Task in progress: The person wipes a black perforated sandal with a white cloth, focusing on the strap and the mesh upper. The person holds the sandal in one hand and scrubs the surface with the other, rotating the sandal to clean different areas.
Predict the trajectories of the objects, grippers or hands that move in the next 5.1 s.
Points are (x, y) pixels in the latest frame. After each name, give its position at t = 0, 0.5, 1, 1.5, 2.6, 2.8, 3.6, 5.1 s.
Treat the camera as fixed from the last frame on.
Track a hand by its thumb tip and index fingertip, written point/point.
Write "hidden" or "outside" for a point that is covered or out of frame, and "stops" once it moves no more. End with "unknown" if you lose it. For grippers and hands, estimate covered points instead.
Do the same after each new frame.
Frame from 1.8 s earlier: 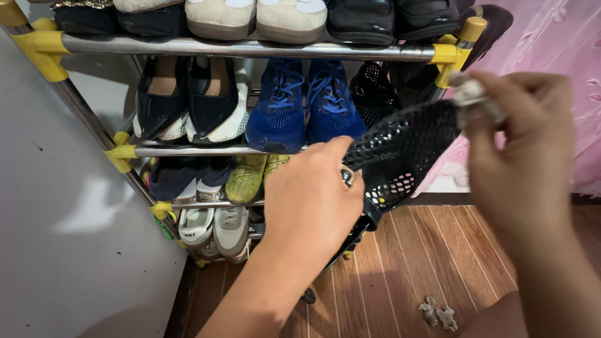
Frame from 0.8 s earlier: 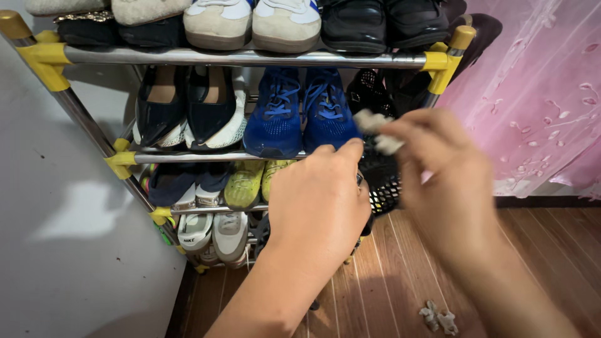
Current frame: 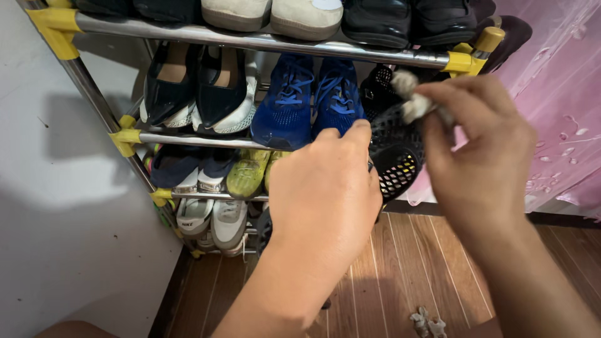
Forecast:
black perforated sandal: (390, 169) (386, 169) (377, 173) (369, 191) (409, 200) (423, 219) (447, 249) (432, 249)
crumpled white cloth: (412, 99) (405, 94) (377, 102) (359, 104) (445, 90) (427, 113) (562, 90) (461, 127)
left hand: (365, 172)/(359, 133) (359, 161)/(355, 129) (356, 162)/(349, 121) (357, 159)/(339, 118) (395, 169)/(374, 116) (407, 183)/(388, 123) (435, 222)/(415, 141) (421, 215)/(397, 132)
right hand: (432, 111)/(419, 81) (426, 108)/(412, 85) (402, 119)/(389, 94) (388, 128)/(372, 101) (473, 118)/(449, 79) (476, 141)/(457, 105) (596, 115)/(581, 71) (514, 157)/(490, 118)

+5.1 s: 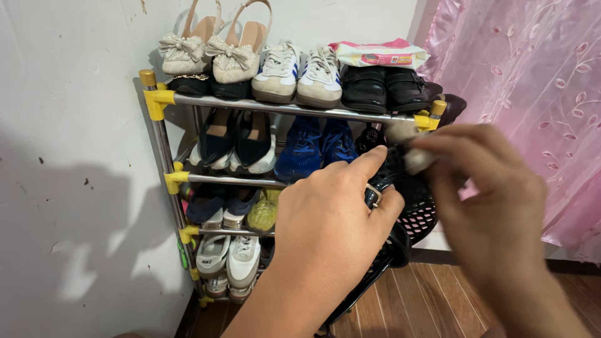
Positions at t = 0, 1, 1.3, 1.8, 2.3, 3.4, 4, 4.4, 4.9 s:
black perforated sandal: (406, 214) (401, 209) (400, 198) (383, 176) (368, 169) (375, 175) (375, 175) (369, 176) (364, 172)
crumpled white cloth: (409, 146) (401, 144) (440, 121) (419, 108) (402, 112) (405, 124) (424, 126) (398, 133) (403, 140)
left hand: (396, 192)/(379, 152) (393, 175)/(377, 140) (390, 172)/(376, 137) (376, 149)/(363, 119) (360, 143)/(349, 125) (367, 151)/(355, 132) (365, 152)/(354, 135) (360, 151)/(348, 133) (351, 144)/(341, 129)
right hand: (438, 160)/(420, 140) (427, 163)/(409, 144) (459, 128)/(443, 109) (442, 110)/(426, 98) (423, 118)/(408, 108) (423, 131)/(411, 119) (436, 130)/(426, 121) (411, 148)/(399, 135) (414, 158)/(402, 142)

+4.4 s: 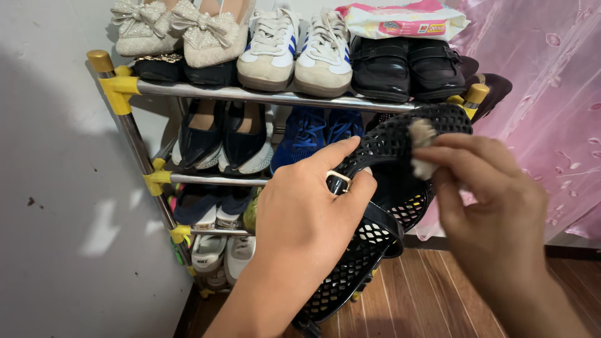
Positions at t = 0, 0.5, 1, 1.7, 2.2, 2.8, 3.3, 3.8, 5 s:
crumpled white cloth: (422, 146) (428, 155) (409, 147) (448, 146) (434, 149) (437, 142) (400, 143) (405, 140) (461, 122)
left hand: (369, 175)/(354, 143) (358, 166)/(344, 138) (359, 171)/(346, 146) (368, 184)/(355, 155) stops
right hand: (439, 168)/(424, 151) (442, 180)/(427, 159) (427, 175)/(410, 157) (463, 155)/(450, 142) (453, 163)/(436, 149) (452, 152)/(440, 137) (423, 167)/(407, 148) (423, 157)/(407, 140) (476, 135)/(464, 121)

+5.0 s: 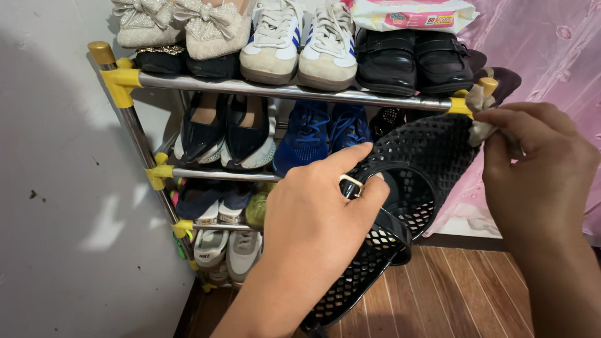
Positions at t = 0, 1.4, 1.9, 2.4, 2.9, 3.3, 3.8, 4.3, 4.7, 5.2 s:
crumpled white cloth: (479, 115) (458, 119) (413, 133) (398, 136) (467, 108) (429, 131) (418, 142) (415, 147) (468, 133) (458, 131)
right hand: (495, 128)/(482, 113) (473, 129)/(459, 110) (442, 148)/(423, 129) (428, 160)/(410, 138) (479, 124)/(469, 105) (451, 145)/(435, 125) (440, 168)/(423, 143) (434, 176)/(417, 154) (480, 146)/(469, 127) (470, 143)/(458, 125)

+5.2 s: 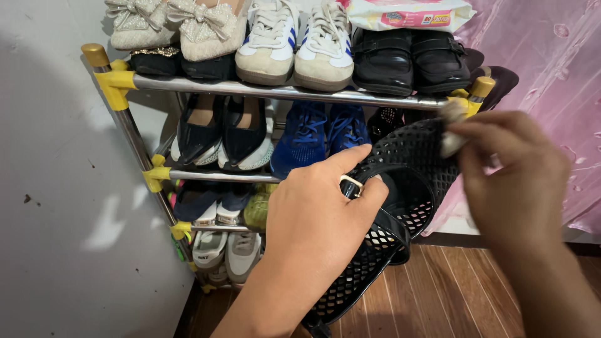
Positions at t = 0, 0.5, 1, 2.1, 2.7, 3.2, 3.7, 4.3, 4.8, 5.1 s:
black perforated sandal: (391, 208) (390, 209) (386, 210) (379, 210) (341, 207) (332, 206) (342, 202) (367, 187) (375, 185) (390, 173)
crumpled white cloth: (452, 127) (422, 130) (398, 136) (395, 150) (451, 159) (455, 156) (475, 152) (429, 166) (431, 161) (421, 164)
left hand: (379, 181)/(366, 151) (378, 183)/(366, 152) (374, 181)/(360, 149) (364, 185)/(353, 157) (311, 182)/(322, 179) (304, 180)/(313, 188) (313, 176)/(320, 174) (341, 166)/(327, 142) (355, 174)/(337, 143) (385, 198)/(355, 140)
right hand: (464, 139)/(451, 121) (444, 146)/(425, 126) (421, 153)/(402, 134) (419, 176)/(403, 155) (454, 167)/(452, 153) (472, 159)/(450, 140) (499, 148)/(462, 136) (424, 171)/(419, 163) (409, 171)/(409, 158) (405, 172)/(408, 163)

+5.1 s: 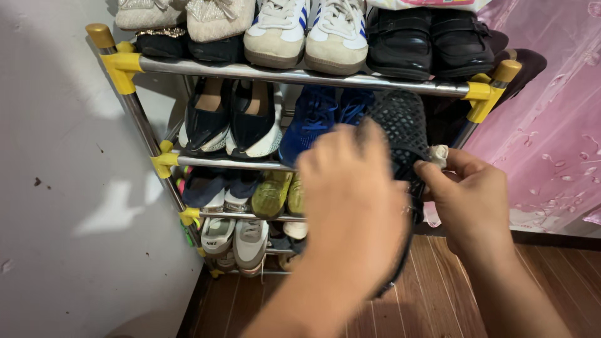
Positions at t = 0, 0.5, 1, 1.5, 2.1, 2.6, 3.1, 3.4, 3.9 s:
black perforated sandal: (404, 164) (378, 189) (389, 188) (388, 181) (388, 191) (392, 189) (397, 193) (408, 177) (408, 173)
crumpled white cloth: (438, 156) (410, 148) (412, 141) (408, 141) (378, 144) (382, 141) (389, 149) (416, 139) (411, 136)
left hand: (400, 190)/(370, 129) (390, 117)/(319, 93) (383, 151)/(384, 145) (373, 163)/(373, 155) (390, 163)/(388, 141) (393, 164)/(395, 141) (398, 166)/(398, 140) (403, 169)/(404, 138) (405, 165)/(404, 135)
right hand: (420, 164)/(423, 154) (399, 186)/(411, 141) (425, 180)/(414, 139) (425, 167)/(407, 133) (405, 162)/(386, 140) (417, 162)/(394, 141) (416, 161)/(396, 144) (439, 150)/(419, 128) (440, 150)/(419, 125)

